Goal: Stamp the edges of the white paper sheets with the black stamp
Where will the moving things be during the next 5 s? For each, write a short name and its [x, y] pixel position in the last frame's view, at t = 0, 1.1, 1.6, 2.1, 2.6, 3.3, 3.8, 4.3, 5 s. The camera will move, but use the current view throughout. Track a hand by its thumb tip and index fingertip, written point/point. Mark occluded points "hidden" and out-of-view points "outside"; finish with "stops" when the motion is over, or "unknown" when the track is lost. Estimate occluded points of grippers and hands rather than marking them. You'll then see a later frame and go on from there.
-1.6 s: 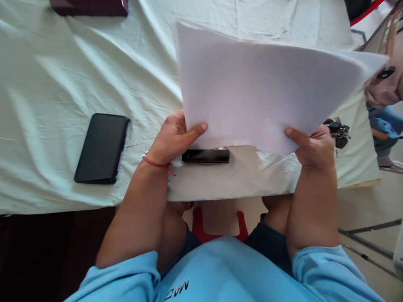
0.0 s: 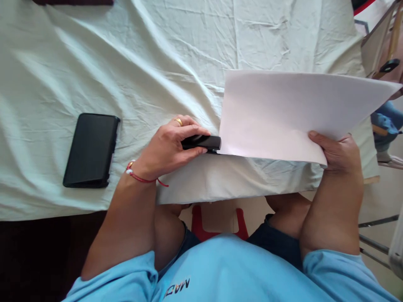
stack of white paper sheets: [290, 116] [281, 111] [277, 108] [272, 109] [268, 106] [271, 96] [275, 87] [274, 87] [270, 125]
black stapler-like stamp: [200, 143] [210, 160] stops
left hand: [206, 149]/[213, 140] [223, 143]/[217, 145] [224, 138]/[213, 134] [222, 135]/[205, 141] [220, 127]/[201, 135] [222, 120]/[206, 139] [226, 129]/[211, 137] [206, 112]/[201, 123] [196, 115]/[187, 99]
right hand: [305, 134]/[316, 127] [308, 124]/[316, 123] [309, 123]/[316, 118] [305, 123]/[312, 120] [301, 124]/[305, 120] [304, 120]/[307, 118] [307, 118]/[311, 117] [308, 117]/[311, 117] [301, 129]/[314, 119]

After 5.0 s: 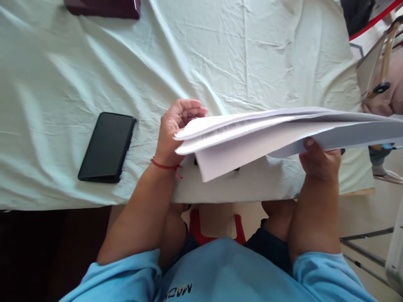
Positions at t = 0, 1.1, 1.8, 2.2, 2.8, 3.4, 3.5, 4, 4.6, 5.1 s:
stack of white paper sheets: [274, 134] [267, 120] [274, 141] [273, 87] [273, 91] [270, 107] [276, 107] [285, 116] [295, 124] [289, 125]
black stapler-like stamp: [217, 162] [217, 162] [217, 162] [217, 162] [217, 162] [217, 162] [217, 162] [217, 162] [213, 153] [215, 154]
left hand: [209, 121]/[200, 106] [198, 101]/[203, 112] [220, 136]/[216, 135] unknown
right hand: [302, 139]/[314, 131] [299, 136]/[312, 126] [289, 140]/[306, 134] [298, 129]/[308, 124] [300, 129]/[308, 125] [293, 129]/[298, 128] [297, 130]/[302, 128] [304, 135]/[311, 132] [311, 140]/[317, 138] [306, 140]/[313, 139]

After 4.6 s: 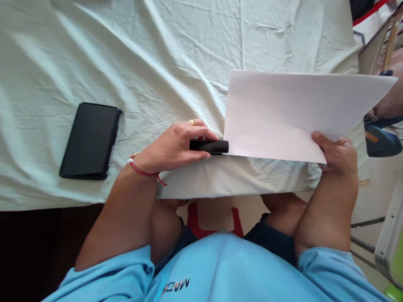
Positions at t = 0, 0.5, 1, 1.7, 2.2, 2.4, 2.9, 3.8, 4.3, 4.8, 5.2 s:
stack of white paper sheets: [293, 116] [287, 117] [282, 111] [283, 99] [275, 107] [274, 103] [275, 100] [273, 100] [269, 102] [276, 89] [275, 60]
black stapler-like stamp: [207, 147] [208, 147] [215, 163] stops
left hand: [211, 154]/[219, 146] [216, 150]/[217, 147] [223, 167]/[223, 164] [222, 135]/[213, 128] [225, 137]/[210, 138] [223, 130]/[204, 141] [231, 132]/[204, 142] [216, 111]/[195, 128] [216, 112]/[203, 120] unknown
right hand: [309, 132]/[315, 130] [304, 132]/[311, 131] [308, 125]/[315, 124] [313, 121]/[318, 120] [307, 122]/[312, 121] [307, 121]/[312, 121] [308, 119]/[313, 121] [306, 119]/[309, 120] [304, 119]/[306, 119] [312, 118]/[313, 123] [319, 124]/[319, 121]

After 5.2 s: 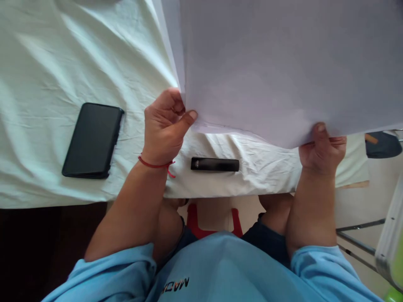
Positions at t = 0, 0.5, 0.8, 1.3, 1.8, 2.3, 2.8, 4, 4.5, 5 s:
stack of white paper sheets: [274, 63] [266, 84] [262, 90] [269, 78] [275, 75] [265, 98] [270, 106] [293, 115] [289, 121] [284, 120]
black stapler-like stamp: [215, 164] [215, 164] [215, 164] [215, 164] [215, 164] [215, 164] [215, 164] [213, 152] [208, 146] [209, 147]
left hand: [206, 109]/[189, 106] [212, 109]/[201, 105] [207, 120]/[201, 111] [219, 113]/[217, 121] [227, 120]/[216, 132] [230, 137]/[202, 142] [221, 140]/[207, 145] [215, 158]/[222, 152] [215, 153]/[217, 146] [217, 152]/[220, 148]
right hand: [317, 125]/[317, 122] [300, 128]/[308, 124] unknown

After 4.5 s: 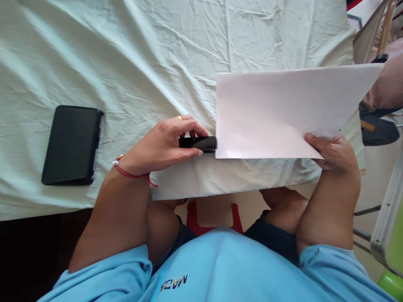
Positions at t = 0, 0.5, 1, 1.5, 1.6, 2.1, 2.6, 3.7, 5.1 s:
stack of white paper sheets: [282, 112] [277, 111] [271, 116] [278, 90] [277, 86] [266, 89] [263, 91] [268, 80] [261, 46]
black stapler-like stamp: [196, 143] [197, 145] [199, 146] [204, 159] stops
left hand: [203, 151]/[206, 143] [207, 150]/[210, 145] [209, 148]/[211, 146] [204, 120]/[197, 133] [192, 103]/[185, 116] [206, 126]/[196, 133] [208, 123]/[193, 127] [223, 134]/[201, 137] [192, 105]/[179, 102]
right hand: [298, 134]/[307, 138] [298, 133]/[304, 136] [295, 131]/[300, 130] [300, 118]/[308, 117] [300, 117]/[309, 116] [297, 113]/[302, 113] [298, 113]/[302, 113] [307, 109]/[308, 111] [310, 117]/[314, 107]

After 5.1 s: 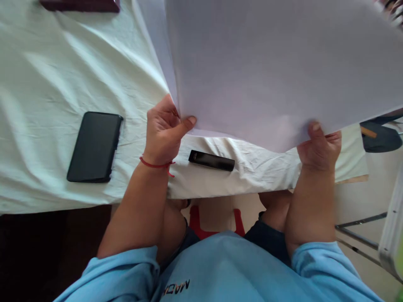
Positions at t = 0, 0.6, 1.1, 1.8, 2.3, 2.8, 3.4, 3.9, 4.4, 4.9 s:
stack of white paper sheets: [264, 63] [256, 99] [256, 115] [257, 92] [266, 76] [269, 79] [276, 93] [281, 111] [283, 120] [291, 122]
black stapler-like stamp: [212, 160] [212, 160] [212, 160] [212, 160] [212, 160] [212, 160] [212, 160] [212, 160] [212, 160] [208, 152]
left hand: [203, 112]/[191, 109] [201, 123]/[191, 117] [204, 125]/[196, 121] [210, 113]/[207, 116] [221, 121]/[210, 136] [227, 142]/[214, 141] [220, 140]/[207, 142] [217, 149]/[214, 145] [220, 150]/[216, 142] [212, 159]/[219, 154]
right hand: [310, 123]/[313, 114] [291, 130]/[310, 114] unknown

